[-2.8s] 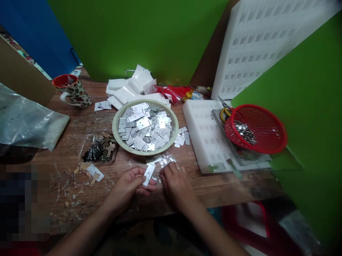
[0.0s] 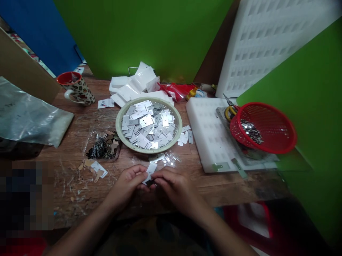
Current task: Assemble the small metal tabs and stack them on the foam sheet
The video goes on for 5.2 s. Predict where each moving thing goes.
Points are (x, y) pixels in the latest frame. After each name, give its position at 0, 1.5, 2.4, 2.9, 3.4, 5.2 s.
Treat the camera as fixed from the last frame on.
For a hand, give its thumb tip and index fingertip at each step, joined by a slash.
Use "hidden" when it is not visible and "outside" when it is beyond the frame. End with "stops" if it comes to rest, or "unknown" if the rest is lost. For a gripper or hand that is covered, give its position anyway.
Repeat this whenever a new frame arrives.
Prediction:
small silver metal tab: (150, 172) (160, 175) (249, 172) (213, 149) (217, 149) (213, 152)
left hand: (151, 172)/(152, 176) (160, 180)/(160, 184) (193, 187)/(186, 183) (189, 184)/(182, 186) (180, 184)/(172, 188) (149, 80)/(147, 83)
right hand: (159, 179)/(151, 178) (160, 175)/(160, 166) (258, 176)/(254, 181) (225, 149)/(224, 154) (218, 149)/(217, 148) unknown

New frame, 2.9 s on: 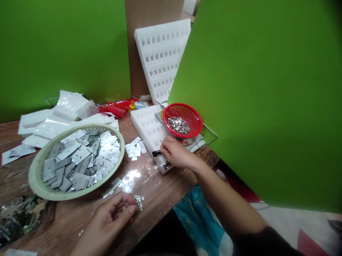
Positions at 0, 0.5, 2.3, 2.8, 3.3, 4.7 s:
left hand: (137, 203)/(136, 207) (128, 209)/(125, 216) (58, 115)/(56, 120) unknown

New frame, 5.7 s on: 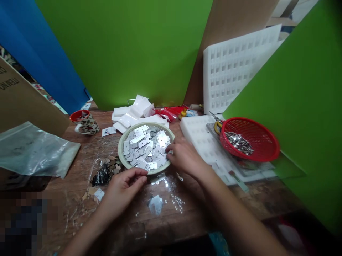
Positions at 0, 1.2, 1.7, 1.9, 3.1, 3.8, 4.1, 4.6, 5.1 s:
small silver metal tab: hidden (169, 184) (164, 189) (159, 189) (166, 198) (167, 198) (169, 208) (163, 201) (163, 196)
left hand: (147, 178)/(147, 174) (169, 196)/(170, 187) (166, 192)/(169, 189) (165, 191)/(166, 189) (167, 200)/(172, 199) (168, 203)/(167, 204) (170, 210)/(170, 212) (162, 199)/(159, 207) (164, 198)/(161, 201)
right hand: (169, 153)/(167, 152) (177, 199)/(173, 197) (181, 204)/(174, 198) (187, 189)/(182, 189) (181, 201)/(176, 198) (169, 201)/(170, 199) (171, 210)/(170, 196) (184, 188)/(180, 186) (182, 176)/(180, 177)

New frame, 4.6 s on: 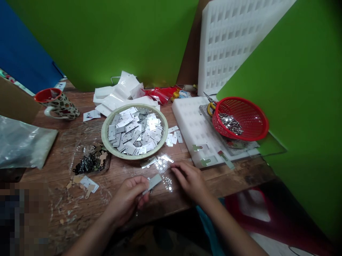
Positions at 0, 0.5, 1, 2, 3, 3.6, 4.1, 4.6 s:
small silver metal tab: (153, 183) (152, 178) (156, 174) (159, 178) (156, 183) (148, 181) (142, 179) (145, 181)
left hand: (151, 182)/(148, 189) (153, 180)/(150, 183) (158, 177)/(155, 180) (159, 184)/(157, 185) (157, 188)/(154, 191) (150, 182)/(148, 185) (143, 176)/(145, 181) (146, 180)/(146, 184)
right hand: (174, 169)/(170, 168) (172, 158)/(171, 159) (169, 168)/(166, 170) (160, 177)/(159, 171) (156, 186)/(154, 172) (169, 172)/(167, 165) (172, 183)/(168, 184) (178, 175)/(174, 177)

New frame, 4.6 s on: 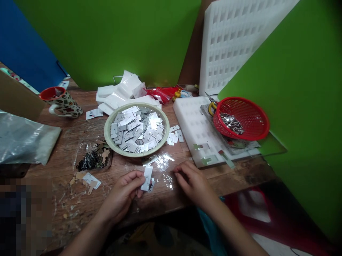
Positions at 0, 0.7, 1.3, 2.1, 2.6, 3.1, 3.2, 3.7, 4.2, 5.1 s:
small silver metal tab: (146, 178) (145, 177) (152, 176) (156, 177) (156, 174) (157, 174) (161, 175) (200, 139) (197, 136) (195, 138)
left hand: (148, 177)/(147, 181) (144, 176)/(145, 180) (153, 175)/(153, 177) (156, 174)/(155, 177) (158, 176)/(155, 180) (159, 178)/(156, 183) (164, 181)/(161, 185) (199, 144)/(201, 145) (200, 137)/(198, 138) (199, 135)/(194, 134)
right hand: (179, 173)/(175, 175) (170, 157)/(168, 154) (167, 171)/(165, 165) (159, 178)/(164, 177) (159, 179)/(166, 178) (161, 180)/(163, 176) (165, 179)/(165, 167) (213, 141)/(206, 131) (202, 133)/(199, 132) (205, 135)/(198, 133)

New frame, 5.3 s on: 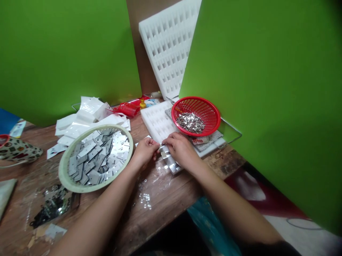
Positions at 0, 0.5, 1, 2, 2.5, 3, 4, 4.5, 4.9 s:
small silver metal tab: (162, 147) (162, 147) (164, 146) (162, 145) (155, 148) stops
small silver metal tab: hidden hidden hidden hidden hidden (59, 175) (109, 212) (118, 201) (114, 208)
left hand: (162, 144)/(157, 145) (161, 145)/(157, 146) (162, 143)/(159, 147) (136, 169)/(142, 167) (89, 169)/(90, 167) (55, 178)/(51, 176) (106, 213)/(106, 209) (107, 209)/(110, 206) (115, 213)/(113, 202)
right hand: (168, 144)/(162, 143) (172, 149)/(162, 146) (173, 148)/(164, 145) (174, 150)/(165, 144) (135, 192)/(118, 190) (142, 197)/(136, 197) (140, 193)/(139, 198) (130, 196)/(129, 194) (123, 206)/(118, 210)

